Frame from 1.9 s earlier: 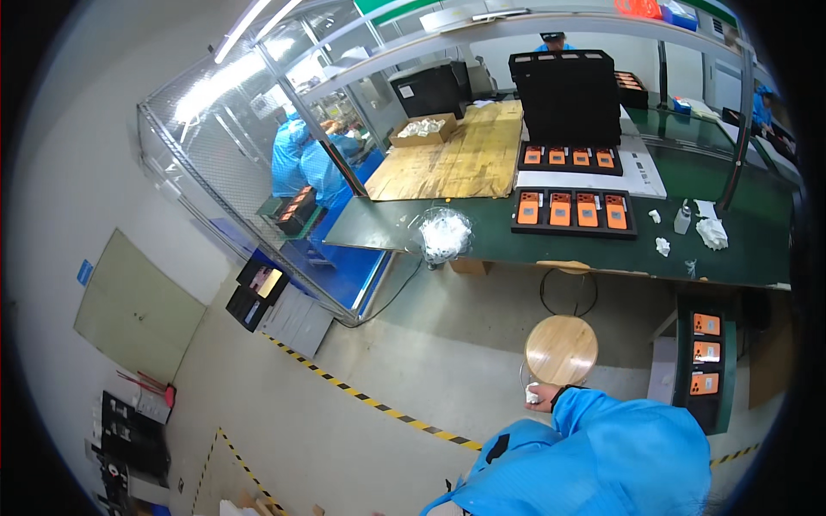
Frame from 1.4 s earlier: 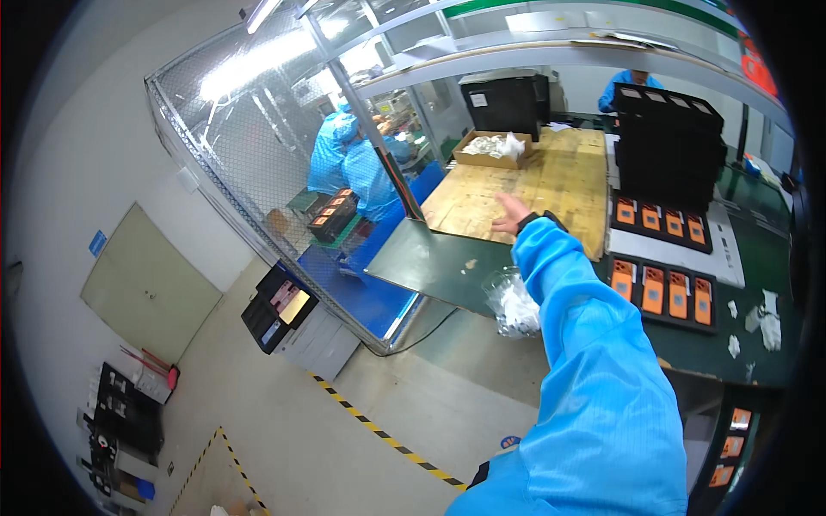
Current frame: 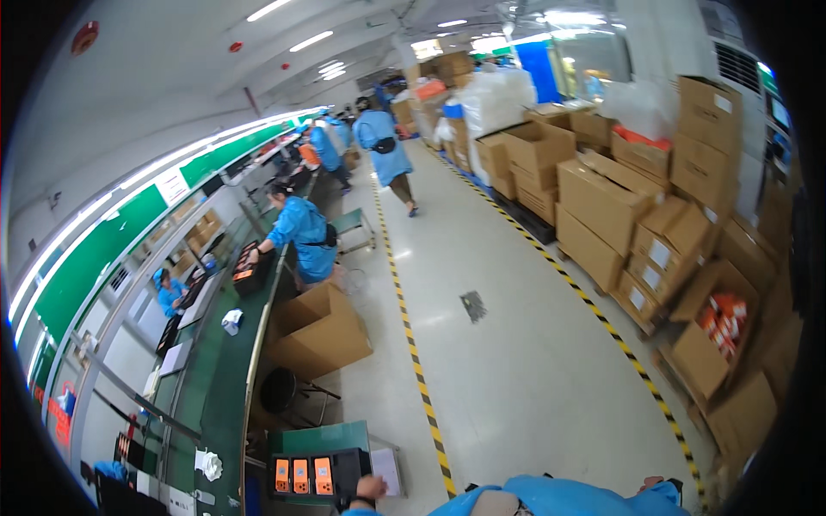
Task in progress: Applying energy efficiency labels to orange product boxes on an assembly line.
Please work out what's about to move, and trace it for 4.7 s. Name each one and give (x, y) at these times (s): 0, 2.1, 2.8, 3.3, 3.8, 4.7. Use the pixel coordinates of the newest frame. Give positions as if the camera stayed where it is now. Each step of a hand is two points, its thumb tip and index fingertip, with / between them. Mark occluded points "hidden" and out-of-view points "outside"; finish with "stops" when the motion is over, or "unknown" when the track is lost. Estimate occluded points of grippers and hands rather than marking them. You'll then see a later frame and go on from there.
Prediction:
left hand: (389, 484)/(387, 486) (374, 209)/(373, 213) (379, 178)/(381, 181) (373, 167)/(375, 170) (363, 163)/(365, 165) (357, 161)/(359, 163)
right hand: (638, 495)/(640, 495) (474, 207)/(477, 208) (428, 167)/(430, 169) (416, 160)/(417, 161) (403, 159)/(403, 160) (373, 143)/(373, 144)

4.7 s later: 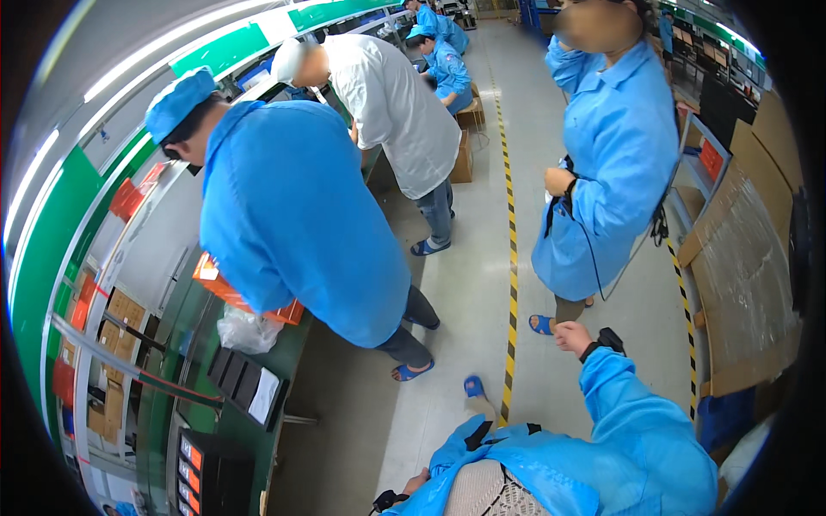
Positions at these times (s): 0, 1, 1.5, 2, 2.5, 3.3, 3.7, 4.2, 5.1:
left hand: (432, 467)/(437, 471) (447, 344)/(448, 352) (438, 295)/(444, 298) (402, 264)/(406, 266) (405, 263)/(410, 266) (405, 264)/(409, 265) (408, 267)/(413, 270) stops
right hand: (556, 329)/(554, 331) (498, 230)/(500, 233) (496, 199)/(498, 202) (478, 193)/(481, 197) (469, 190)/(472, 194) (470, 197)/(473, 201) (460, 189)/(463, 193) (364, 176)/(359, 174) (409, 192)/(408, 193)

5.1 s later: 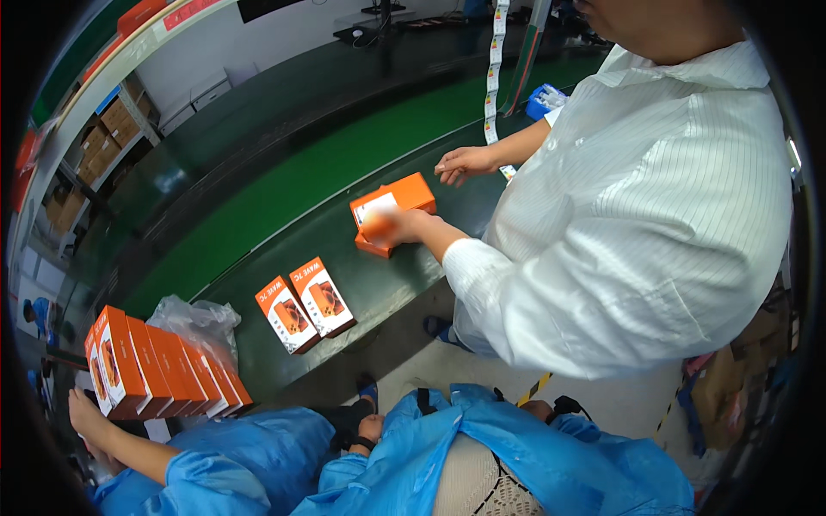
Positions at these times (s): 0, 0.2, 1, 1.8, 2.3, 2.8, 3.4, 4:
orange phone box: (287, 315) (287, 315) (287, 315) (287, 315) (287, 315) (287, 315) (330, 289) (353, 304)
left hand: (383, 415)/(383, 417) (387, 412)/(387, 414) (362, 312)/(335, 304) (378, 378)/(368, 368) (376, 373)/(368, 363) (355, 354)/(331, 346) (284, 317)/(317, 302) (309, 305)/(347, 311)
right hand: (482, 337)/(481, 331) (523, 411)/(520, 412) (397, 334)/(389, 333) (445, 176)/(430, 136) (526, 426)/(528, 420) (520, 415)/(522, 415) unknown

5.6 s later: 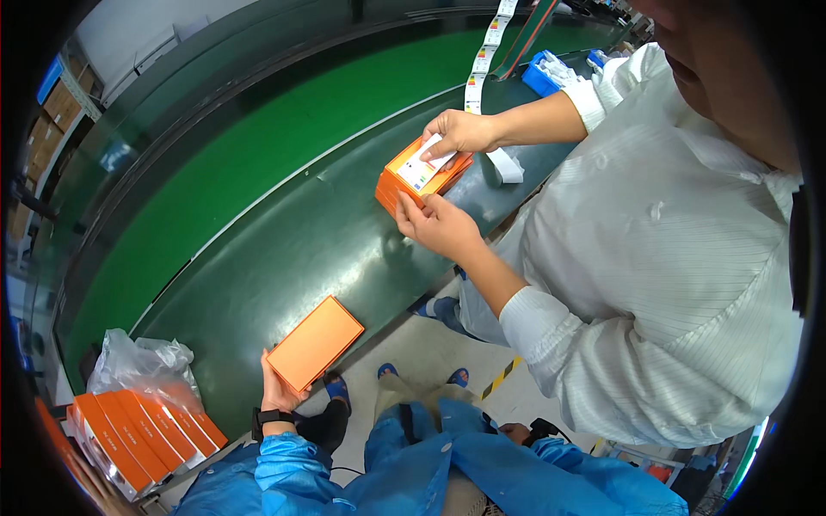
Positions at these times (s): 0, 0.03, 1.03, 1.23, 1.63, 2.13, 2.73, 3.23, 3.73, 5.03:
orange phone box: (315, 343) (315, 343) (324, 335) (326, 338) (326, 337) (325, 339) (328, 332) (323, 337) stops
left hand: (262, 348)/(301, 347) (262, 348)/(300, 348) (271, 335)/(276, 314) (271, 348)/(313, 346) stops

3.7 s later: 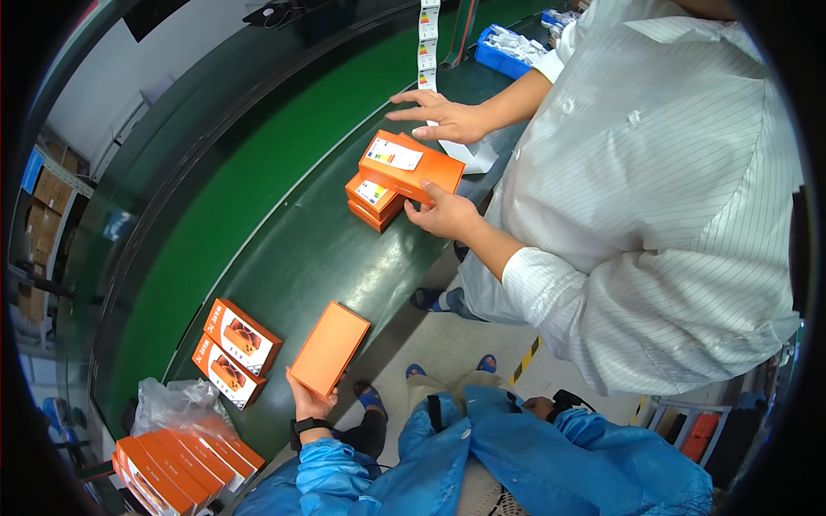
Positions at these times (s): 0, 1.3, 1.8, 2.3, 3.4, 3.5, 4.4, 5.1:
orange phone box: (330, 348) (330, 349) (327, 355) (331, 348) (343, 337) (345, 336) (380, 203) (387, 196)
strip of energy labels: (427, 71) (427, 71) (427, 71) (427, 71) (427, 71) (427, 71) (406, 57) (386, 80)
left hand: (284, 366)/(321, 360) (285, 365)/(322, 359) (285, 370)/(321, 362) (285, 369)/(325, 358) (317, 353)/(333, 349) (317, 353)/(333, 350) (347, 243)/(350, 250) (354, 233)/(349, 251)
right hand: (519, 410)/(522, 409) (517, 412)/(519, 407) (520, 408)/(522, 404) (532, 402)/(536, 402) (497, 376)/(498, 374) (496, 374)/(497, 373) (462, 197)/(459, 196) (440, 118)/(440, 112)

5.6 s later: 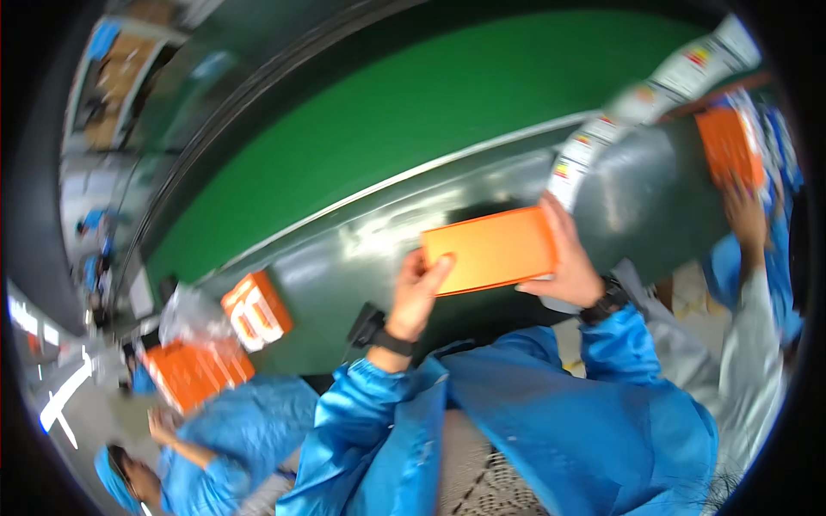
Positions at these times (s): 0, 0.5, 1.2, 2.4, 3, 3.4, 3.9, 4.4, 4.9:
orange phone box: (490, 250) (422, 283) (375, 332) (375, 332) hidden hidden hidden hidden hidden
orange phone box: (267, 304) (270, 293) (319, 299) (421, 290) (424, 290) (424, 290) hidden hidden hidden
orange phone box: (244, 321) (244, 321) (244, 321) (253, 304) (353, 351) (373, 376) (412, 309) (347, 337) (347, 337)
orange phone box: hidden hidden hidden hidden (252, 309) (252, 309) (252, 309) (252, 309) (292, 338)
left hand: (448, 257)/(443, 246) (303, 294)/(276, 300) (302, 339)/(320, 310) (278, 313)/(245, 302) (366, 332)/(377, 307) (383, 317)/(403, 290) (389, 269)/(408, 257) (292, 304)/(262, 310) (261, 341)/(294, 337)
right hand: (529, 283)/(547, 199) (478, 300)/(489, 246) (336, 370)/(369, 302) (462, 313)/(450, 268) (393, 374)/(387, 328) (455, 362)/(411, 332) (476, 289)/(496, 257) (477, 274)/(506, 247) (330, 365)/(313, 282)

